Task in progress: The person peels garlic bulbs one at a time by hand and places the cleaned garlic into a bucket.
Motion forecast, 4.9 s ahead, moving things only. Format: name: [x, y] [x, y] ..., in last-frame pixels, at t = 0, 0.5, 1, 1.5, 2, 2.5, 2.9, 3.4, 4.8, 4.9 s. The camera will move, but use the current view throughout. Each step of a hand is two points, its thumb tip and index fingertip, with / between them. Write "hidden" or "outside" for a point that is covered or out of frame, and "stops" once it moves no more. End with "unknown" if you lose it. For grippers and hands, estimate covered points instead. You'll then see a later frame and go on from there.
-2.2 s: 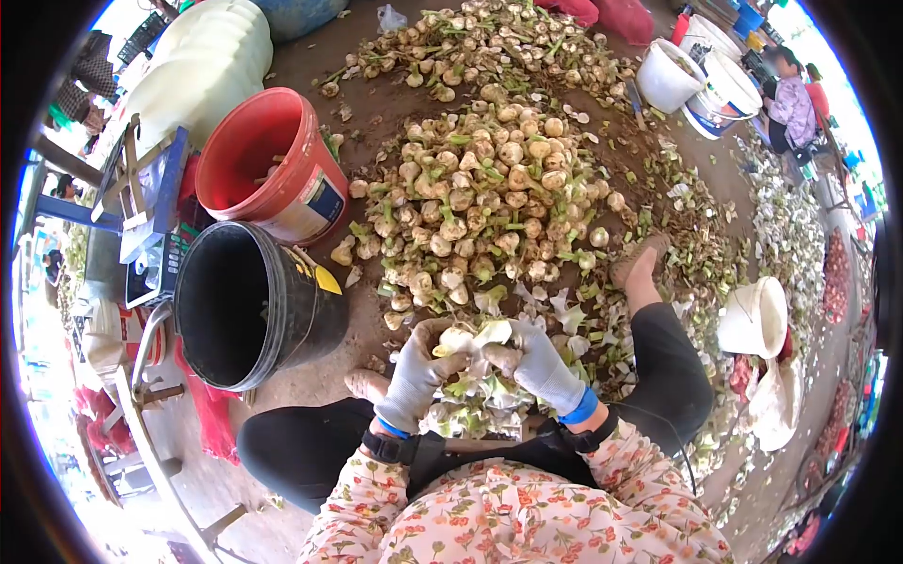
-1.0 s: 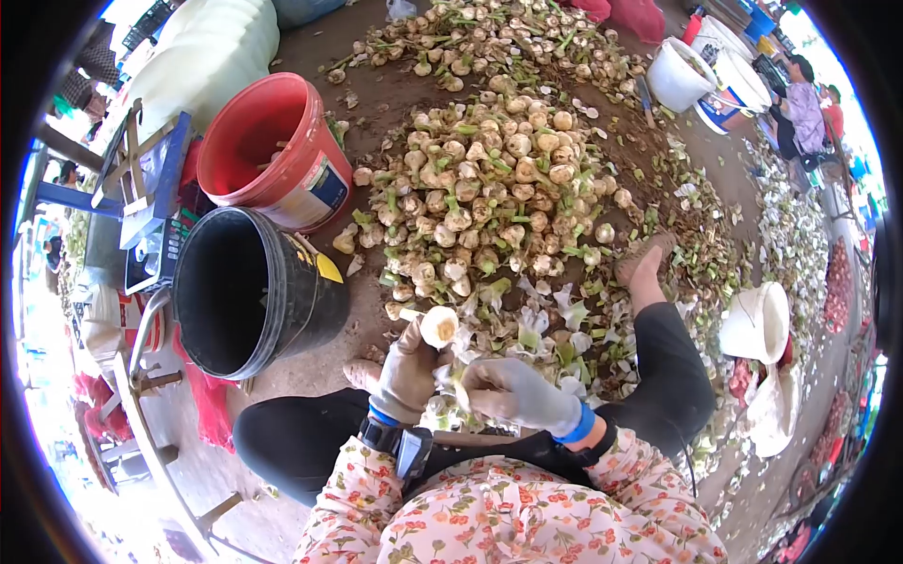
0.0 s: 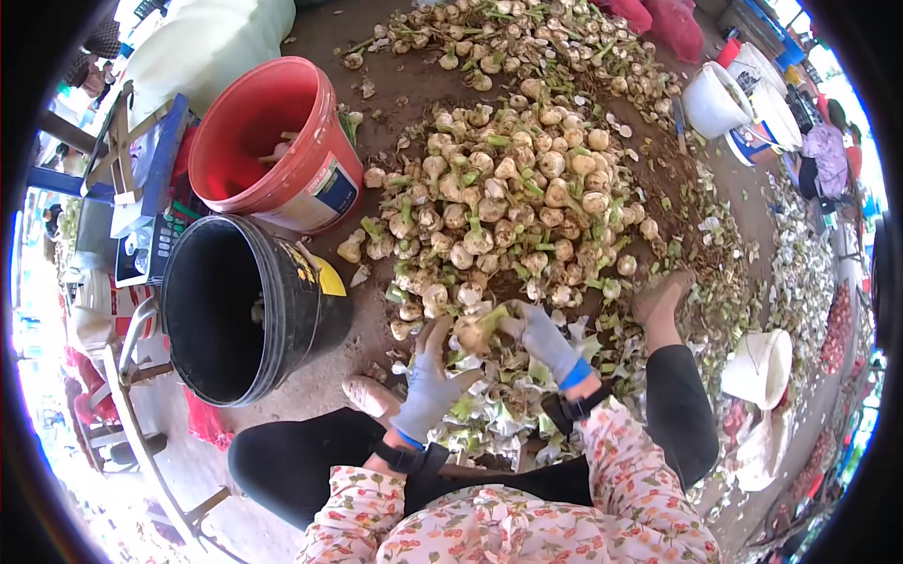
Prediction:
garlic bulb with stem: [474, 334] [484, 383] [496, 399] [496, 406] [470, 405] [479, 395] [462, 416] [466, 425] [187, 342] [179, 324]
left hand: [471, 367]/[451, 323] [494, 410]/[473, 362] [479, 423]/[491, 371] [492, 428]/[495, 389] [469, 391]/[507, 393] [469, 410]/[465, 372] [463, 441]/[484, 402] [459, 406]/[477, 400] [209, 376]/[246, 330] [279, 343]/[315, 323]
right hand: [499, 318]/[496, 311] [502, 376]/[504, 361] [515, 387]/[518, 363] [517, 402]/[514, 355] [512, 396]/[506, 379] [522, 403]/[513, 403] [520, 426]/[514, 402] [533, 453]/[514, 431] [496, 358]/[493, 338] [486, 319]/[481, 299]

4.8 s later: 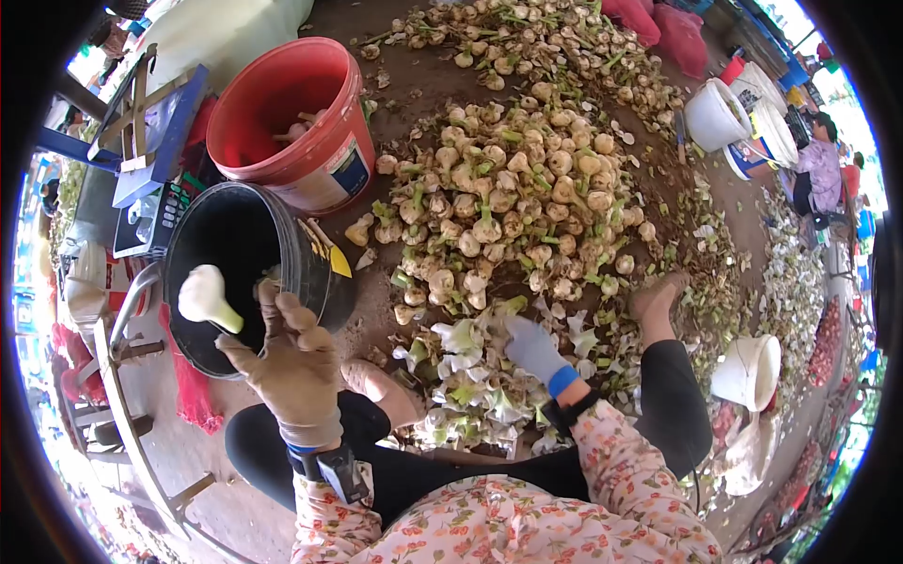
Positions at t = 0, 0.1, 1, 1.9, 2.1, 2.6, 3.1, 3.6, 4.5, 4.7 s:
garlic bulb with stem: [203, 295] [195, 277] hidden hidden hidden hidden hidden hidden hidden hidden
garlic bulb with stem: hidden hidden [486, 391] [473, 372] [455, 370] [440, 374] [411, 372] [247, 315] hidden hidden
garlic bulb with stem: hidden hidden hidden hidden hidden hidden hidden hidden [464, 337] [473, 352]
left hand: [223, 333]/[268, 287] [301, 303]/[339, 285] [496, 414]/[484, 377] [460, 376]/[468, 360] [436, 368]/[433, 342] [441, 382]/[455, 355] [407, 358]/[428, 359] [226, 347]/[256, 311] [481, 355]/[455, 315] [488, 364]/[469, 327]
right hand: [502, 342]/[499, 322] [492, 305]/[488, 285] [485, 382]/[493, 376] [500, 371]/[499, 353] [495, 384]/[487, 374] [505, 386]/[484, 368] [494, 462]/[462, 425] [527, 374]/[530, 365] [485, 326]/[477, 309] [483, 335]/[480, 329]

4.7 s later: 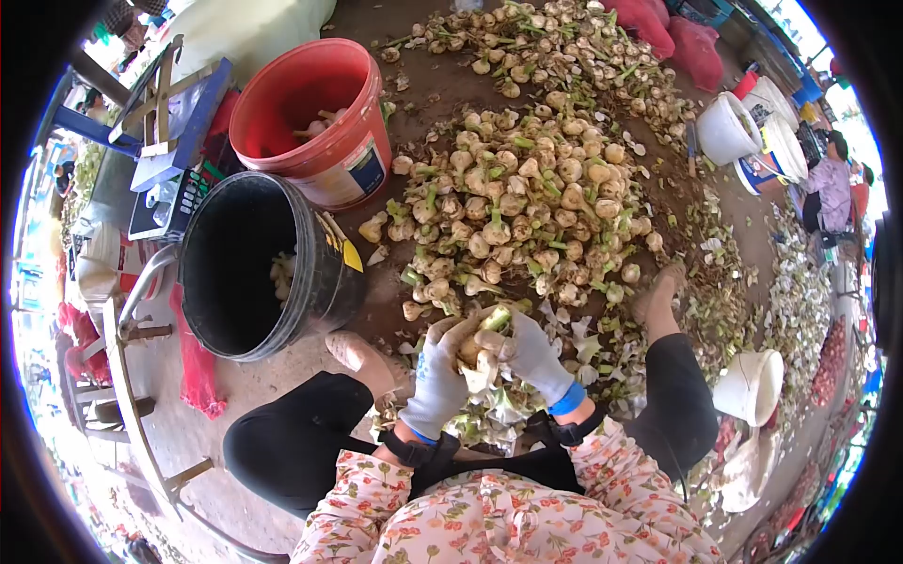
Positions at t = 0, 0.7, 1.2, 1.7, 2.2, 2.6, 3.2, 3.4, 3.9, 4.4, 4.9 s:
garlic bulb with stem: [476, 345] [454, 362] [465, 350] [422, 361] [263, 257] hidden hidden hidden hidden hidden hidden
garlic bulb with stem: hidden hidden hidden hidden hidden hidden [455, 324] [458, 336] [464, 360] [468, 341] [452, 356]
left hand: [490, 358]/[473, 320] [428, 341]/[475, 355] [471, 363]/[460, 331] [405, 339]/[448, 343] [231, 262]/[245, 250] [354, 294]/[360, 279] [465, 349]/[442, 300] [471, 361]/[448, 314] [436, 358]/[466, 334] [470, 354]/[453, 315] [451, 364]/[463, 341]
right hand: [485, 329]/[484, 323] [498, 360]/[492, 340] [494, 387]/[478, 379] [521, 436]/[482, 407] [530, 389]/[529, 381] [497, 227]/[509, 214] [476, 319]/[474, 313] [472, 325]/[467, 322] [492, 352]/[490, 344] [499, 340]/[500, 325] [509, 369]/[499, 363]

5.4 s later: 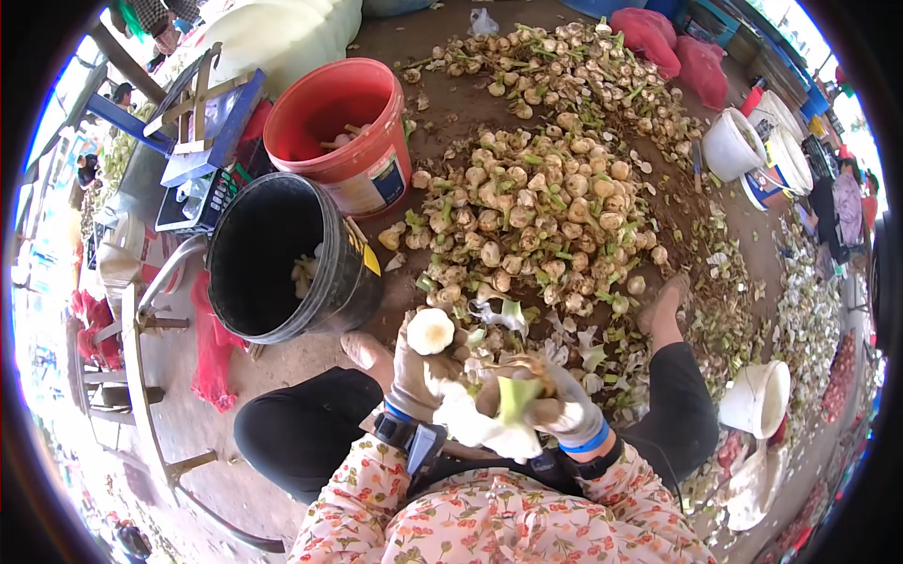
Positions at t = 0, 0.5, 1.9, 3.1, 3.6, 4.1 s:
garlic bulb with stem: [430, 331] [343, 136] hidden hidden hidden hidden
garlic bulb with stem: hidden hidden [481, 338] [463, 332] [510, 378] [522, 344]
left hand: [410, 312]/[445, 312] [298, 165]/[339, 154] [495, 363]/[480, 317] [463, 328]/[465, 318] [422, 315]/[461, 315] [502, 371]/[516, 376]
right hand: [529, 408]/[500, 374] [518, 332]/[509, 318] [493, 327]/[493, 324] [503, 351]/[491, 352] [578, 350]/[524, 346] [568, 331]/[548, 316]

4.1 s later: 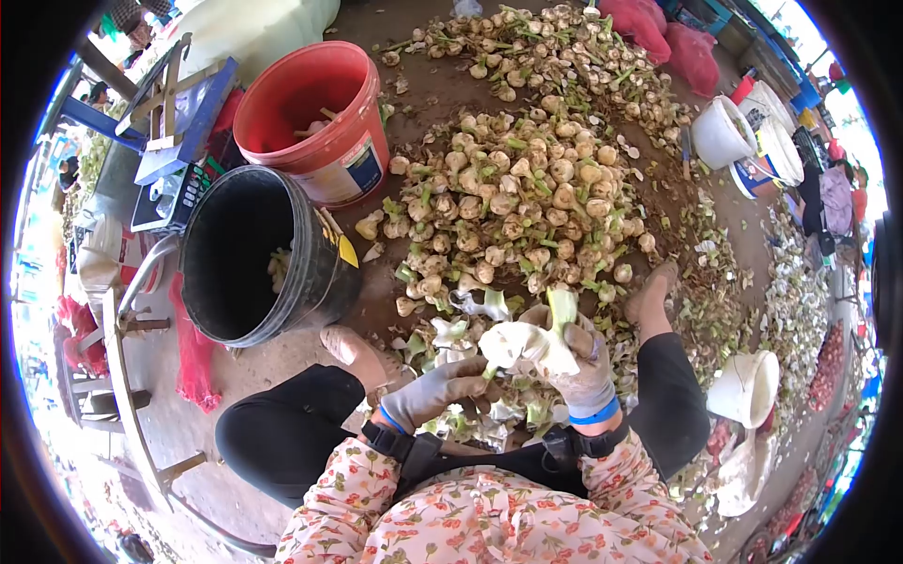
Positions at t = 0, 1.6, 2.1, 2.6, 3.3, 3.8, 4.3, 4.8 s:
garlic bulb with stem: [506, 344] [442, 311] hidden hidden hidden hidden hidden hidden
garlic bulb with stem: hidden hidden hidden [458, 301] [468, 335] [472, 341] [461, 333] [452, 338]
left hand: [487, 373]/[501, 376] [426, 327]/[425, 320] [436, 268]/[445, 262] [470, 325]/[451, 287] [486, 358]/[461, 319] [489, 365]/[467, 323] [444, 325]/[466, 330] [458, 342]/[453, 318]
right hand: [556, 332]/[534, 316] [531, 324]/[522, 311] [506, 261]/[504, 247] [526, 285]/[516, 276] [485, 328]/[479, 325] [485, 329]/[484, 331] [493, 333]/[488, 314] [487, 348]/[479, 346]

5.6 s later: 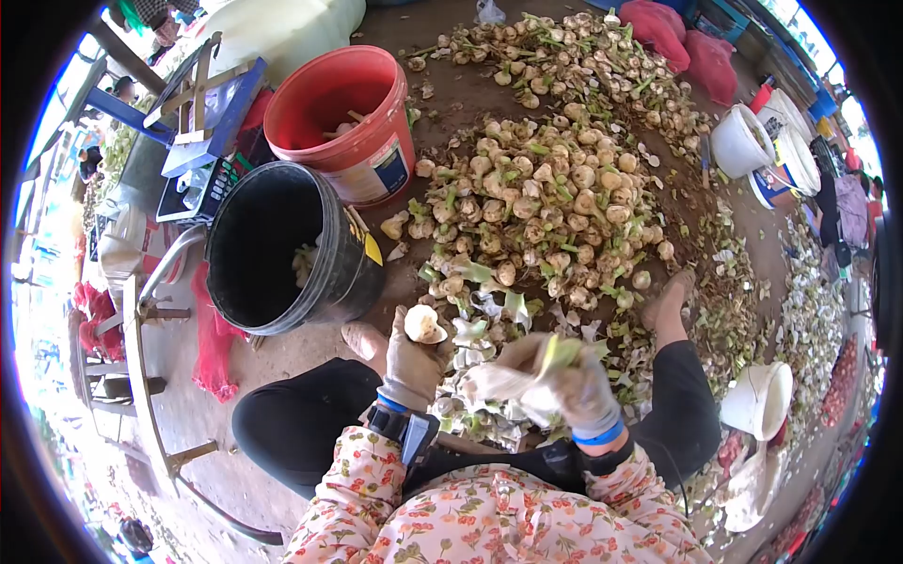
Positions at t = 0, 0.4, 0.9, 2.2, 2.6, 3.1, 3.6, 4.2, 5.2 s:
garlic bulb with stem: [422, 324] [455, 333] [270, 228] hidden hidden hidden hidden hidden hidden
garlic bulb with stem: hidden hidden hidden [468, 314] [476, 326] [480, 331] [481, 323] [467, 350] [425, 320]
left hand: [401, 309]/[427, 305] [422, 315]/[454, 311] [304, 269]/[326, 254] [477, 333]/[462, 289] [488, 345]/[477, 301] [454, 322]/[474, 301] [470, 329]/[465, 305] [470, 372]/[474, 309] [408, 309]/[434, 312]
right hand: [543, 378]/[508, 351] [468, 366]/[470, 347] [514, 331]/[510, 318] [495, 280]/[485, 284] [485, 312]/[485, 299] [496, 322]/[493, 321] [527, 318]/[514, 312] [533, 316]/[537, 299] [572, 377]/[569, 381]

